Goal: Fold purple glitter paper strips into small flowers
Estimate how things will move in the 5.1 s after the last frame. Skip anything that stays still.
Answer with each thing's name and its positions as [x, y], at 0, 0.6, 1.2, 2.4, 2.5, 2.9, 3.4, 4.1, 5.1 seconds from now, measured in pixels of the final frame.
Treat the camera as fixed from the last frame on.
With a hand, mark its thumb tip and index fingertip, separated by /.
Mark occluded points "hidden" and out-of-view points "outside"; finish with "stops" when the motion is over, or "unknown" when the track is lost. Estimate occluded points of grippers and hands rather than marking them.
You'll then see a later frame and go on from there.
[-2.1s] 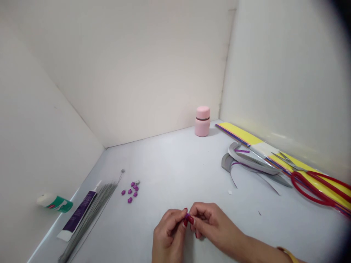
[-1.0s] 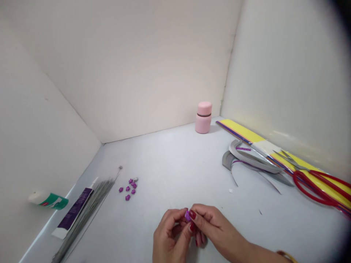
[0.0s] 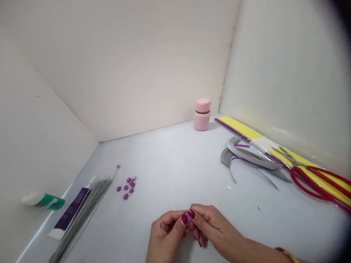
left hand: [189, 217]/[191, 216] [188, 215]/[189, 224] [189, 217]/[189, 226] [186, 215]/[189, 219] [187, 215]/[189, 219] [191, 218]/[190, 231] [192, 218]/[189, 228] [189, 217]/[190, 218] [188, 227]/[191, 220]

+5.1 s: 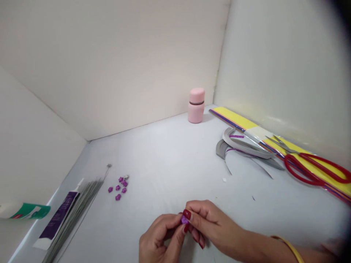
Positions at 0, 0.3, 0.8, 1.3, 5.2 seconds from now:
left hand: [183, 226]/[186, 219] [184, 228]/[188, 226] [180, 224]/[186, 213] [181, 226]/[189, 218] unknown
right hand: [182, 210]/[190, 230] [184, 213]/[193, 234] [183, 212]/[189, 228] [185, 208]/[192, 229] [185, 212]/[194, 237]

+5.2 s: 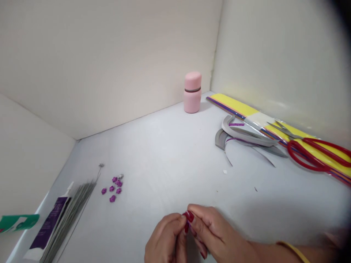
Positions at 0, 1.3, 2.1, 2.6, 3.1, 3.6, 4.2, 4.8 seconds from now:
right hand: [184, 214]/[195, 239] [188, 206]/[194, 232] [184, 205]/[191, 226] [184, 203]/[192, 225] [188, 206]/[192, 229] [183, 202]/[193, 223] [183, 204]/[191, 225] [187, 205]/[190, 229]

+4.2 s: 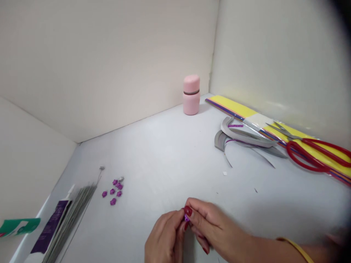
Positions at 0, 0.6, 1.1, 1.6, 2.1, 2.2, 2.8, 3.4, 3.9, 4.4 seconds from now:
small purple glitter paper flower: [187, 218] [188, 216] [185, 215] [185, 215] [188, 217] [188, 215] [189, 215] [186, 209] [185, 213] [187, 215]
left hand: [180, 223]/[186, 213] [185, 218]/[191, 213] [184, 221]/[184, 211] [179, 221]/[184, 212] [187, 220]/[190, 212] [185, 218]/[190, 212] [186, 221]/[190, 212] [184, 219]/[183, 208] [179, 219]/[185, 212] [181, 217]/[190, 216]
right hand: [183, 206]/[191, 228] [187, 207]/[191, 232] [183, 204]/[190, 225] [182, 205]/[191, 225] [186, 207]/[192, 228] [186, 206]/[190, 227] [188, 204]/[193, 229] [185, 201]/[188, 221] [186, 205]/[193, 229] [184, 200]/[194, 225]

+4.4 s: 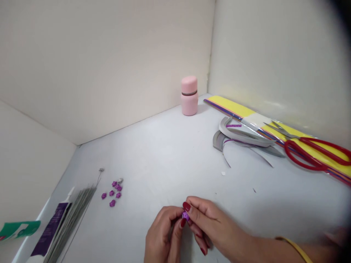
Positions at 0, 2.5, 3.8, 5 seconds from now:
small purple glitter paper flower: [186, 216] [183, 214] [178, 212] [179, 214]
left hand: [180, 218]/[188, 217] [180, 220]/[181, 212] [178, 221]/[178, 207] [173, 223]/[179, 216]
right hand: [183, 201]/[193, 225] [180, 205]/[187, 225] [180, 209]/[182, 218] [183, 215]/[175, 220]

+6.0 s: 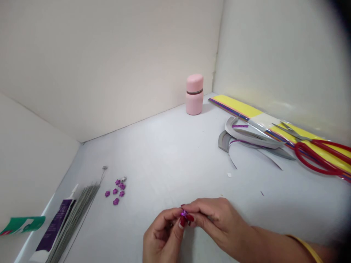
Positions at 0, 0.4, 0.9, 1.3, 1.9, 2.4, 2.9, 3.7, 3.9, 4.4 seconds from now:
left hand: [187, 218]/[183, 211] [186, 217]/[182, 210] [179, 223]/[186, 212] [179, 223]/[186, 213] [180, 222]/[186, 211] [178, 222]/[185, 210] [179, 220]/[184, 210] [185, 217]/[184, 213] [183, 216]/[182, 212] [181, 220]/[184, 211]
right hand: [189, 214]/[181, 217] [189, 217]/[181, 221] [190, 215]/[182, 220] [191, 216]/[183, 222] [189, 215]/[183, 220] [190, 214]/[183, 219] [192, 216]/[187, 227] [189, 215]/[186, 223] [186, 215]/[186, 221] [187, 216]/[180, 219]

